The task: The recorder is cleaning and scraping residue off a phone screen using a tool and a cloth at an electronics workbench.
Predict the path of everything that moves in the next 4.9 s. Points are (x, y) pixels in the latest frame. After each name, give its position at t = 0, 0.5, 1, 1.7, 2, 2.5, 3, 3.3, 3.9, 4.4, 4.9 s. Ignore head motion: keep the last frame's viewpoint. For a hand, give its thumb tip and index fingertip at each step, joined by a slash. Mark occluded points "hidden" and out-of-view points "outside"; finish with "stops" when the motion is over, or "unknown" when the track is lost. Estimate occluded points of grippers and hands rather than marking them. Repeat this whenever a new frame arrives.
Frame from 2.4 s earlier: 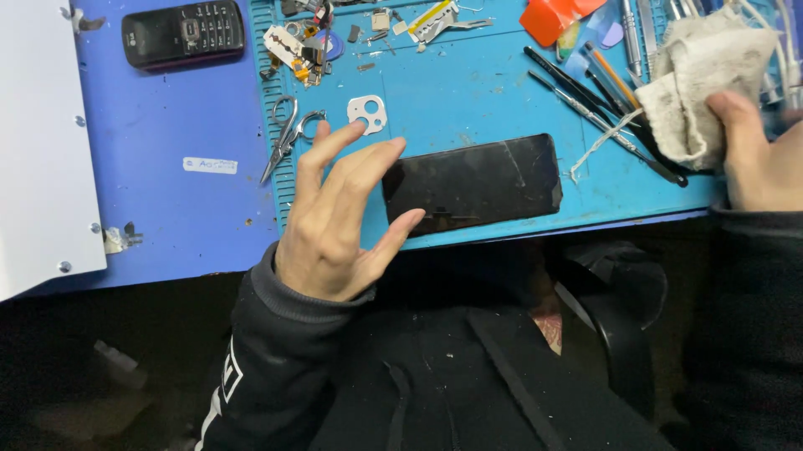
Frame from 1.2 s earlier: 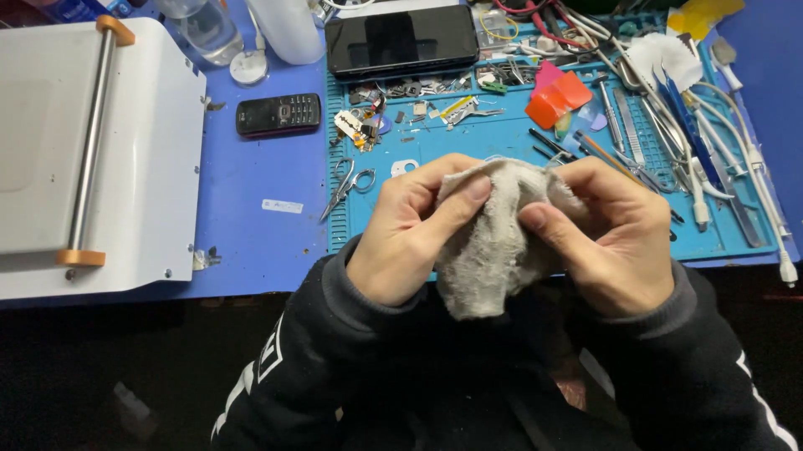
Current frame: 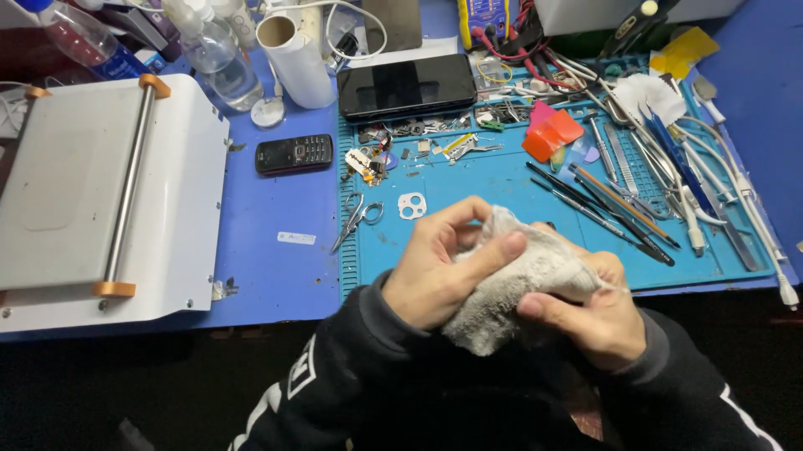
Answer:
off-white cleaning cloth: (521, 278) (575, 278) (613, 324) (582, 295) (595, 291) (591, 288) (572, 286) (557, 265) (551, 269) (558, 262) (567, 263)
left hand: (513, 240)/(509, 230) (494, 285)/(496, 240) (517, 360)/(515, 335) (511, 303)/(492, 226) (515, 304)/(494, 245) (518, 304)/(498, 247) (521, 307)/(500, 251) (519, 305)/(498, 250) stops
right hand: (524, 301)/(514, 278) (590, 283)/(564, 269) (570, 319)/(571, 300) (601, 318)/(584, 294) (599, 312)/(573, 286) (599, 312)/(567, 281) (577, 299)/(556, 272) (571, 290)/(550, 263) (579, 290)/(547, 259) (579, 288)/(545, 255) (587, 292)/(546, 252)

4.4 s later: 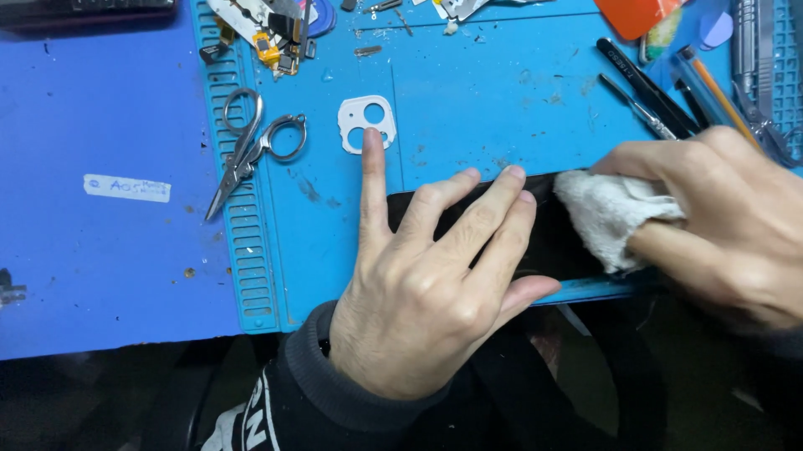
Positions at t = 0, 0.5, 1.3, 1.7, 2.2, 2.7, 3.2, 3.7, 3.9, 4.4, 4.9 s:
off-white cleaning cloth: (610, 215) (623, 217) (601, 208) (614, 214) (598, 213) (598, 210) (608, 221) (619, 230) (606, 224) (618, 232) (616, 229)
right hand: (634, 264)/(591, 202) (642, 267)/(592, 196) (646, 256)/(591, 194) (648, 261)/(596, 199) (644, 260)/(584, 195) (640, 260)/(581, 198) (650, 272)/(597, 207) (653, 276)/(599, 213) (649, 275)/(599, 215) (653, 279)/(605, 223) (648, 263)/(609, 210)

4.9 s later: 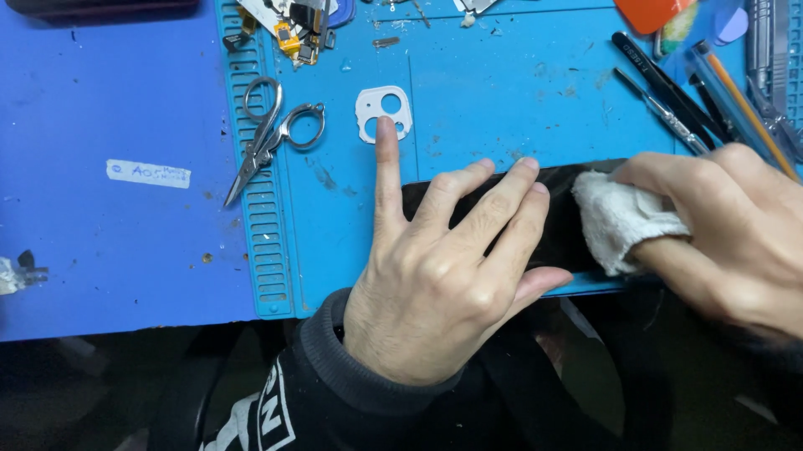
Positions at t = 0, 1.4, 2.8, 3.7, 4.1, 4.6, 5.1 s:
off-white cleaning cloth: (622, 219) (599, 203) (599, 211) (598, 212) (619, 255) outside outside
left hand: (557, 289)/(537, 191) (558, 290)/(537, 198) (560, 290)/(539, 199) (562, 291)/(541, 197) (563, 286)/(547, 197) (603, 301)/(613, 219) (596, 295)/(607, 215)
right hand: (654, 253)/(616, 199) (641, 247)/(612, 192) (646, 260)/(604, 200) (641, 268)/(604, 209) (660, 281)/(623, 229) outside (793, 221)/outside

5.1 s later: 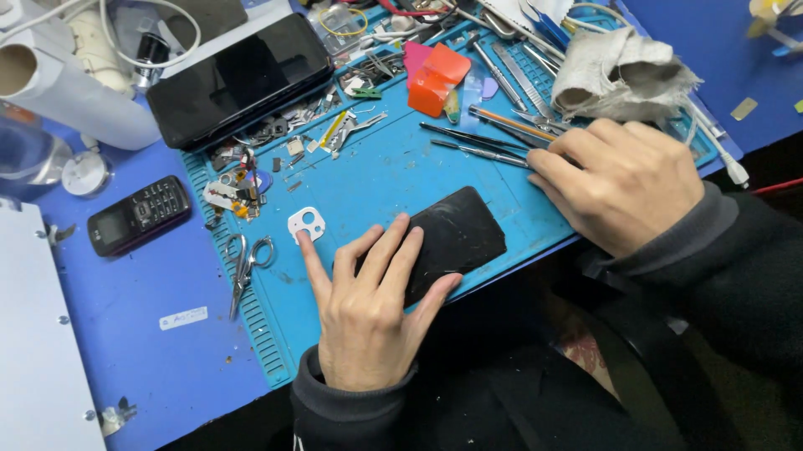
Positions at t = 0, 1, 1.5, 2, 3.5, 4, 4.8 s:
metal scraper with flat blade: (512, 159) (604, 190) (579, 175) (580, 183) (565, 197) stops
left hand: (450, 281)/(413, 229) (432, 298)/(392, 249) (428, 297)/(388, 246) (426, 297)/(386, 246) (425, 295)/(383, 245) (425, 294)/(384, 240) (433, 300)/(387, 247)
right hand: (540, 186)/(541, 161) (516, 210)/(519, 195) (479, 206)/(498, 186) (464, 198)/(488, 192) (456, 206)/(478, 200) (455, 205)/(478, 203) (464, 215)/(480, 211)

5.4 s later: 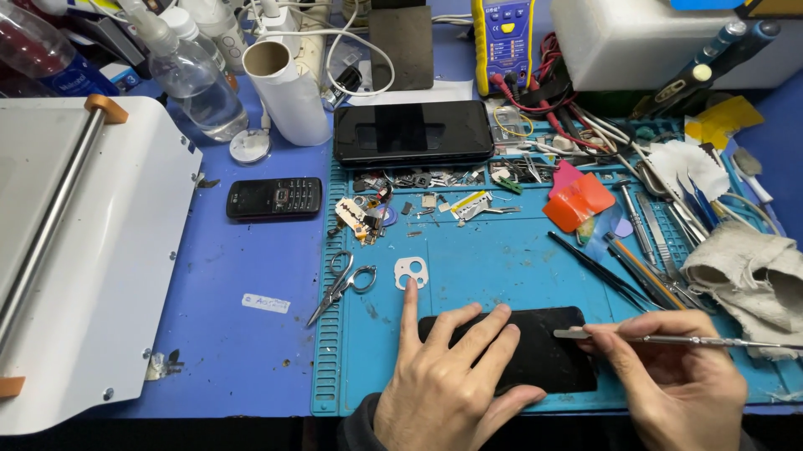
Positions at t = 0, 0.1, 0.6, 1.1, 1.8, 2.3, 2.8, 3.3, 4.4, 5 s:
metal scraper with flat blade: (684, 341) (681, 349) (675, 356) (667, 352) (673, 358) (680, 361) (689, 343) (682, 343) (643, 346) (651, 358)
right hand: (610, 337)/(638, 322) (604, 338)/(626, 333) (595, 337)/(617, 339) (590, 339)/(613, 339) (592, 338)/(612, 337) (596, 338)/(619, 340) (613, 334)/(651, 319) (613, 339)/(643, 329) (584, 328)/(594, 330) (587, 336)/(598, 341)

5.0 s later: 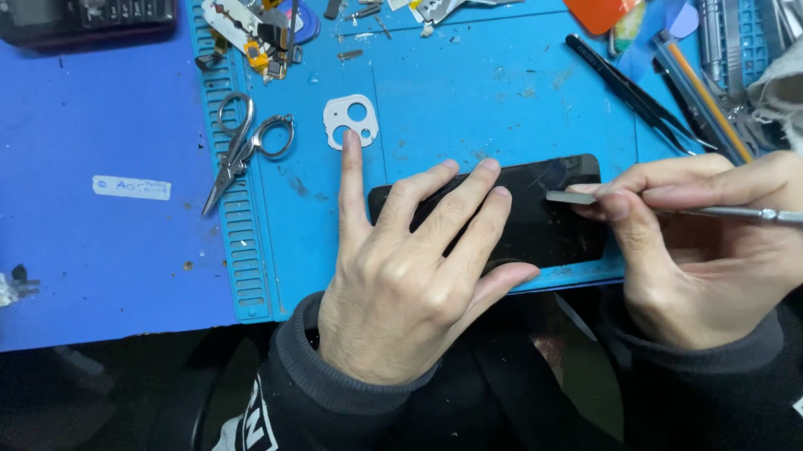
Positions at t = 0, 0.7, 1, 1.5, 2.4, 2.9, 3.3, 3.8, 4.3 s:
metal scraper with flat blade: (715, 210) (743, 220) (746, 222) (728, 216) (737, 221) (747, 226) (749, 225) (778, 222) (751, 228)
left hand: (529, 276)/(503, 195) (538, 298)/(506, 208) (537, 300)/(509, 209) (534, 302)/(504, 207) (538, 298)/(508, 204) (535, 299)/(507, 206) (533, 297)/(508, 204) (531, 291)/(506, 208) (531, 283)/(505, 201)
right hand: (618, 183)/(633, 188) (620, 202)/(668, 199) (625, 199)/(673, 198) (610, 201)/(663, 199) (621, 200)/(676, 198) (620, 199)/(674, 197) (624, 202)/(676, 197) (660, 200)/(723, 198) (642, 199)/(660, 206)

